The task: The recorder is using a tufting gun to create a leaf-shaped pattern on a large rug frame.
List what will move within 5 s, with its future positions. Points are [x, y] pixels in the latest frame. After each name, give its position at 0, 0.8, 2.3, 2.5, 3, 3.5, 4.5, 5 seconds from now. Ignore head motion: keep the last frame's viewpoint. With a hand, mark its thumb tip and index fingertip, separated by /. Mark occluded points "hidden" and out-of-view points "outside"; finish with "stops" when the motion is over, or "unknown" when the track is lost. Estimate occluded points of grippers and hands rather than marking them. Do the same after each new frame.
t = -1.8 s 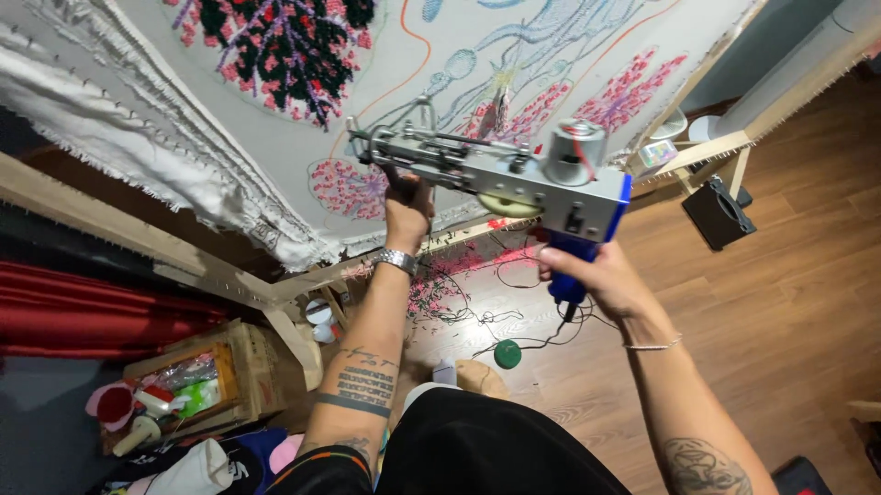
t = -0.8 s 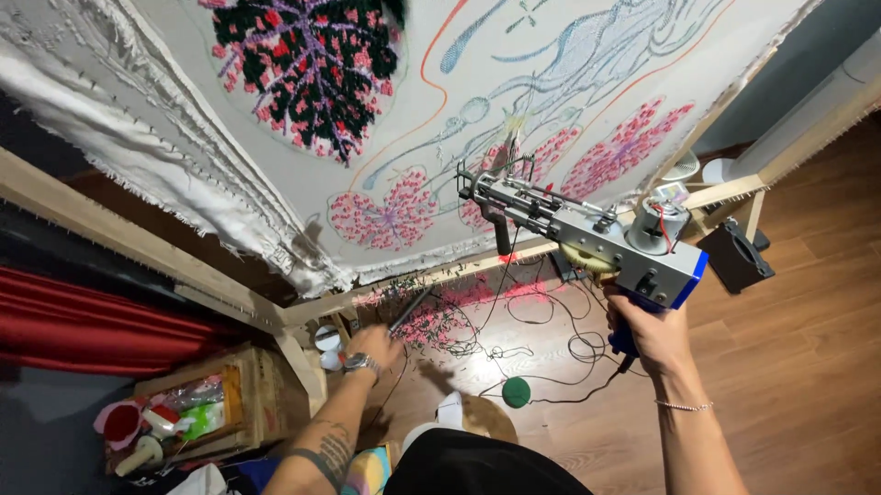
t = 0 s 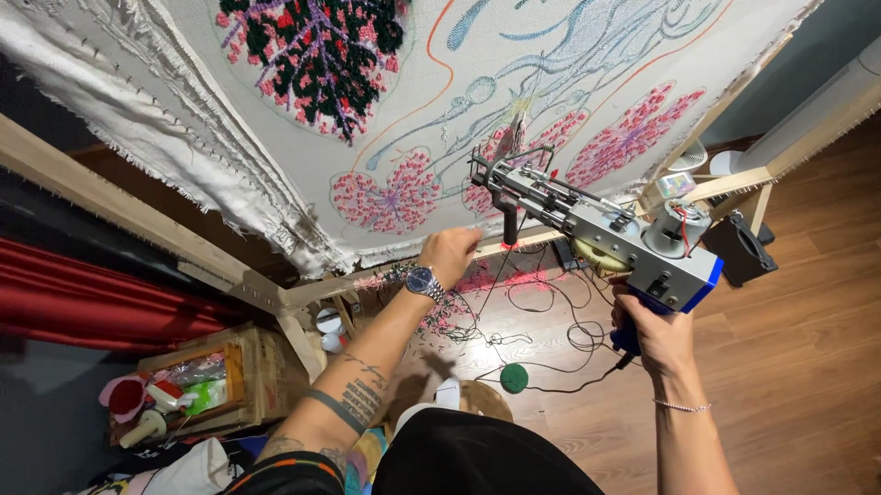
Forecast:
silver and blue tufting gun: [622, 245] [624, 247] [510, 254] [502, 263] [501, 264] [528, 259] [569, 171] [577, 168]
left hand: [480, 243]/[475, 242] [441, 215]/[441, 191] [412, 233]/[421, 242] [405, 243]/[415, 248] [396, 264]/[399, 259] [416, 255]/[419, 261] [469, 171]/[461, 173] [472, 165]/[461, 160]
right hand: [620, 295]/[622, 285] [619, 299]/[623, 290] [725, 227]/[702, 245] [687, 216]/[702, 239] [716, 224]/[631, 188] [570, 262]/[573, 211] [563, 223]/[566, 221] [571, 222]/[573, 215]

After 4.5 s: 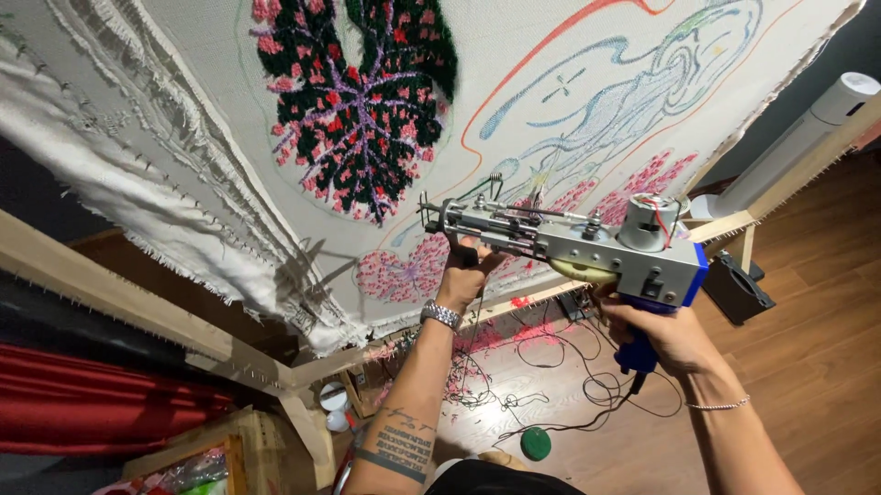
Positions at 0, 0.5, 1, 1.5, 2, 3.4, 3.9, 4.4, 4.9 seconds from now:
silver and blue tufting gun: [603, 253] [608, 248] [612, 247] [609, 236] [593, 213] [515, 197] [518, 194] [555, 205] [603, 225]
left hand: [500, 252]/[492, 253] [498, 242]/[487, 238] [509, 242]/[494, 247] [510, 227]/[496, 228] [477, 180]/[473, 187] [437, 150]/[424, 154] [438, 139]/[429, 153] [484, 165]/[482, 159] [514, 187]/[507, 196]
right hand: [610, 307]/[610, 302] [618, 306]/[616, 298] [623, 304]/[614, 293] [612, 301]/[615, 307] [591, 280]/[590, 262] [507, 261]/[511, 245] [512, 259]/[515, 241] [557, 277]/[561, 260] [598, 289]/[601, 279]

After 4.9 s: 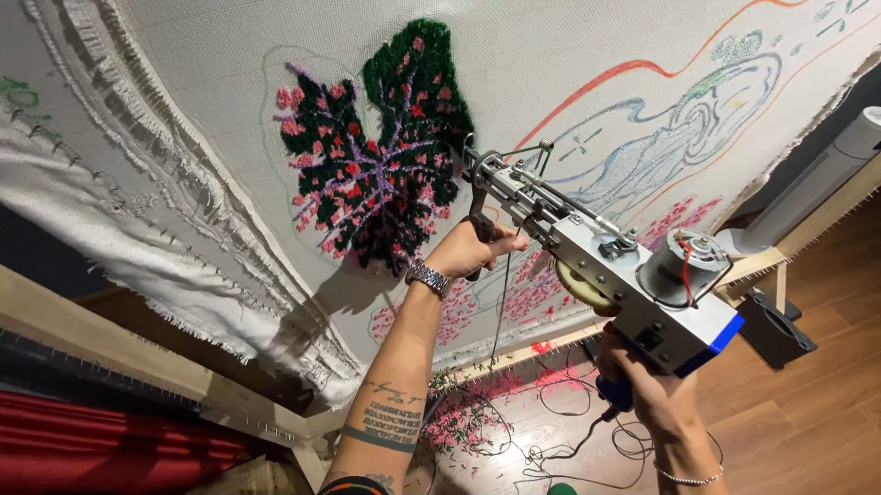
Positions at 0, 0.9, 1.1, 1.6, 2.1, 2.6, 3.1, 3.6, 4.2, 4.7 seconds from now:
silver and blue tufting gun: [617, 282] [566, 260] [543, 254] [534, 250] [539, 251] [597, 256] [625, 280] [597, 283] [557, 265] [520, 263]
left hand: [525, 242]/[518, 247] [505, 234]/[498, 234] [488, 224]/[483, 224] [478, 211]/[480, 206] [480, 209]/[481, 201] [504, 232]/[506, 221] [528, 249]/[521, 247] [520, 262]/[512, 265] [495, 243]/[489, 242] [460, 214]/[458, 246]
right hand: [614, 349]/[617, 337] [569, 321]/[571, 299] [546, 312]/[552, 295] [531, 307]/[533, 300] [537, 311]/[534, 296] [595, 324]/[595, 309] [622, 349]/[626, 331] [600, 350]/[602, 332] [557, 326]/[559, 308] [520, 317]/[524, 300]

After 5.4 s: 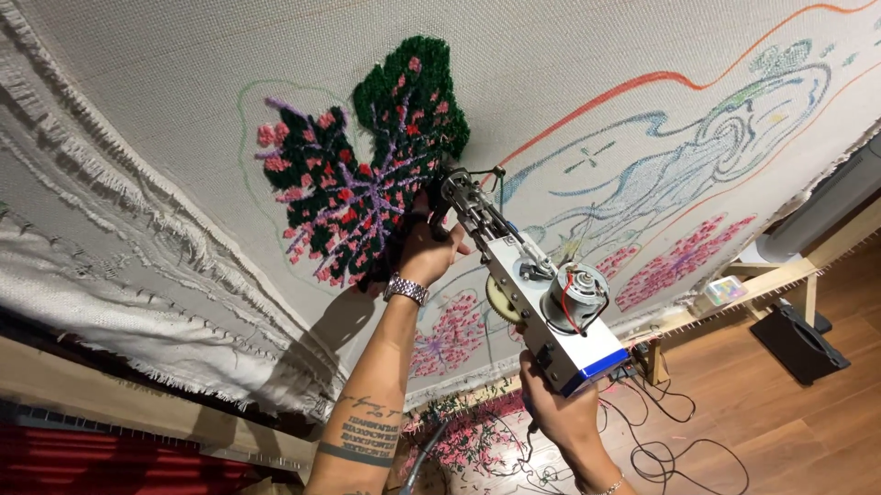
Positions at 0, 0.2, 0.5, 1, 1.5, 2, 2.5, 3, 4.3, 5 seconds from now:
silver and blue tufting gun: [534, 298] [535, 298] [536, 296] [544, 294] [589, 306] [653, 337] [616, 325] [599, 313] [548, 288] [562, 287]
left hand: [462, 227]/[453, 228] [464, 232]/[465, 251] [464, 224]/[463, 241] [465, 213]/[446, 199] [505, 249]/[502, 241] [545, 288]/[543, 287] [533, 298]/[525, 300] [526, 283]/[518, 287] [482, 232]/[476, 241] [481, 225]/[476, 229]
right hand: [524, 365]/[526, 358] [524, 362]/[525, 341] [527, 363]/[527, 343] [530, 363]/[534, 337] [580, 377]/[581, 378] [644, 409]/[645, 395] [615, 403]/[617, 390] [595, 387]/[592, 361] [540, 350]/[537, 332] [549, 355]/[548, 341]

